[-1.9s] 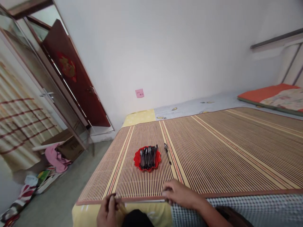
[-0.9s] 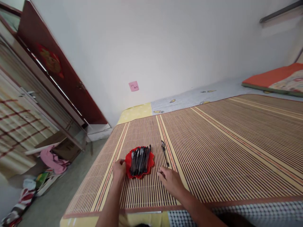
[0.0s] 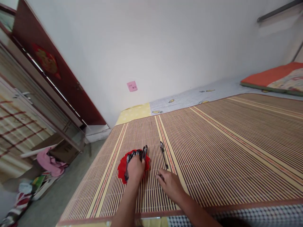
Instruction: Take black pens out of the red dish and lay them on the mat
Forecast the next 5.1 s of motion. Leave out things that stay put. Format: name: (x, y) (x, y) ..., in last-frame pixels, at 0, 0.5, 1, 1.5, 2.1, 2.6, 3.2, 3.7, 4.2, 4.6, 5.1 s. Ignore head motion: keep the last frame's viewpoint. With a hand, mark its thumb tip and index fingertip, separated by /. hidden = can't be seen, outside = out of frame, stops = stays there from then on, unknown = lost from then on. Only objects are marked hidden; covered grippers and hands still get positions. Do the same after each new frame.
black pen: (143, 156) (154, 157) (162, 161) (164, 167) (162, 166) (161, 165) (162, 167) (162, 168) (161, 172) (165, 172) (161, 167)
left hand: (142, 159)/(142, 160) (156, 159)/(155, 157) (168, 165)/(167, 168) (170, 167)/(170, 170) (168, 167)/(167, 172) (168, 168)/(164, 170) (165, 166)/(168, 174) (165, 167)/(168, 174) (165, 166)/(167, 172) (169, 169)/(170, 177) (169, 168)/(167, 172)
right hand: (159, 176)/(158, 179) (161, 175)/(158, 178) (162, 154)/(163, 157) (177, 145)/(177, 147) (164, 159)/(167, 163) (164, 159)/(165, 163) (164, 159)/(165, 162) (164, 159)/(165, 163) (164, 159)/(165, 160) (173, 149)/(175, 150) (171, 151)/(174, 153)

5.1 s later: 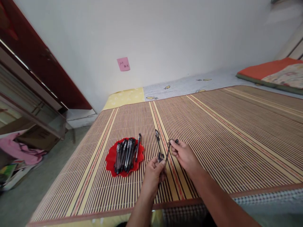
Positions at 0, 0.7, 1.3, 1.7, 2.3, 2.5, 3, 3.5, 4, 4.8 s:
black pen: (161, 160) (163, 161) (162, 162) (163, 164) (164, 148) stops
left hand: (167, 159)/(164, 163) (163, 157)/(164, 163) (160, 157)/(165, 157) (160, 157)/(164, 154) (154, 155)/(156, 154) (153, 155)/(156, 155) (154, 155)/(156, 155) (154, 156)/(157, 155) stops
right hand: (169, 141)/(171, 143) (171, 140)/(170, 141) (159, 152)/(161, 155) (162, 151)/(165, 154) (158, 138)/(163, 138) (162, 137)/(165, 139) (160, 132)/(163, 135) (165, 131)/(165, 133) (165, 130)/(166, 132) (166, 137)/(163, 136)

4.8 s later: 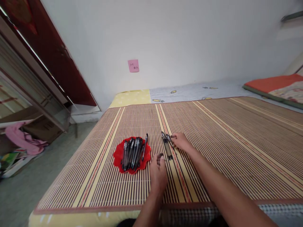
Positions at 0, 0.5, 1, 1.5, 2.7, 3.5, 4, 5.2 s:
black pen: (145, 147) (145, 147) (145, 147) (145, 147) (145, 147) (145, 147) (145, 147) (172, 151)
left hand: (163, 156)/(166, 157) (163, 156)/(165, 156) (163, 156)/(165, 155) (163, 156)/(164, 164) (164, 168)/(164, 171) (132, 182)/(151, 173) (142, 171)/(140, 172) (174, 152)/(166, 153)
right hand: (172, 139)/(169, 139) (170, 142)/(168, 140) (171, 140)/(168, 138) (170, 158)/(171, 166) (161, 161)/(159, 169) (206, 169)/(179, 173) (189, 177)/(186, 177) (182, 174)/(179, 179)

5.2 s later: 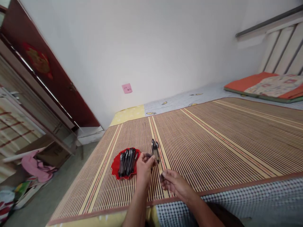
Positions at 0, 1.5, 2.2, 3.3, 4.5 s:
black pen: (153, 154) (157, 161) (159, 167) (157, 172) (158, 173)
left hand: (154, 155)/(150, 157) (159, 164)/(157, 167) (163, 166)/(159, 170) (158, 161)/(161, 167) (159, 163)/(162, 169)
right hand: (162, 172)/(163, 178) (156, 159)/(159, 164) (173, 145)/(175, 148) (158, 155)/(160, 159) (158, 155)/(159, 159)

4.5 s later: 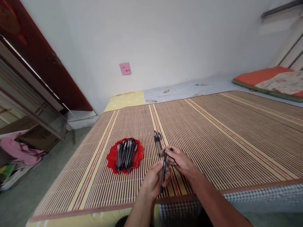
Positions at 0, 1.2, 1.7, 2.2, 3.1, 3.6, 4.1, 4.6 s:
black pen: (164, 170) (164, 172) (161, 162) (157, 161) (164, 160) (165, 162) (167, 150) (163, 148)
left hand: (165, 159)/(167, 165) (167, 159)/(170, 167) (173, 166)/(170, 172) (166, 159)/(163, 162) (165, 156)/(168, 161) (165, 158)/(172, 159) (151, 154)/(155, 160) (152, 154)/(156, 158)
right hand: (164, 149)/(164, 154) (166, 146)/(167, 148) (199, 130)/(203, 138) (172, 140)/(173, 143) (168, 143)/(168, 146) (161, 154)/(161, 154) (166, 136)/(169, 139) (164, 137)/(166, 139)

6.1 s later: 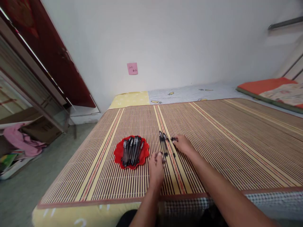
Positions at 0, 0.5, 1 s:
right hand: (173, 141)/(173, 140) (172, 137)/(169, 136) (173, 138)/(169, 134)

